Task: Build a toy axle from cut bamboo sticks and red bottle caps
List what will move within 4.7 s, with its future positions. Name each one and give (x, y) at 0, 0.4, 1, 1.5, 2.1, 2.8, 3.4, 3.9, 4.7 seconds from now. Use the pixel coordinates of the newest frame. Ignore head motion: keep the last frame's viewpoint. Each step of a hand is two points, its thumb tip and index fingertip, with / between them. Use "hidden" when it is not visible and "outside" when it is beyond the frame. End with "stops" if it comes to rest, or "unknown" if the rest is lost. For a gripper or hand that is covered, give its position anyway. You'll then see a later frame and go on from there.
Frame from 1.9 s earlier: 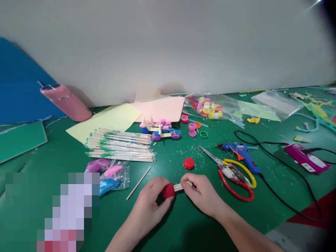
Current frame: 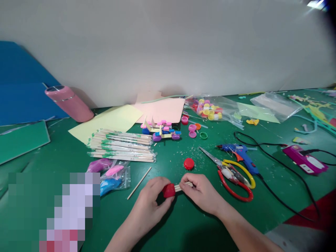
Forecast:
red bottle cap with attached bamboo sticks: (176, 188) (176, 187) (168, 182) (170, 184) stops
left hand: (169, 195)/(174, 190) (170, 193)/(174, 190) (163, 189)/(165, 187) (165, 192)/(168, 190) (165, 192)/(168, 189) (165, 191)/(170, 187) stops
right hand: (181, 184)/(182, 192) (180, 183)/(182, 191) (172, 177)/(175, 185) (174, 180)/(177, 187) stops

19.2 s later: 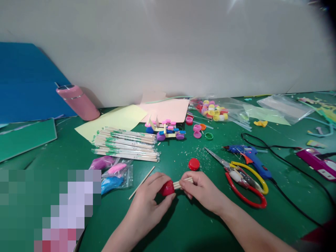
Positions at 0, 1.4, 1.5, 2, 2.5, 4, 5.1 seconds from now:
red bottle cap with attached bamboo sticks: (175, 185) (172, 184) (173, 184) (176, 187) (167, 177) (173, 179) (169, 177)
left hand: (171, 191)/(175, 187) (167, 191)/(172, 186) (167, 192)/(172, 186) (170, 196)/(174, 189) (163, 184)/(164, 177) (169, 186)/(172, 179) (166, 184)/(167, 177)
right hand: (178, 180)/(184, 190) (183, 173)/(187, 185) (183, 173)/(187, 184) (179, 182)/(186, 190) (188, 169)/(187, 180) (213, 181)/(208, 167) (198, 169)/(198, 158)

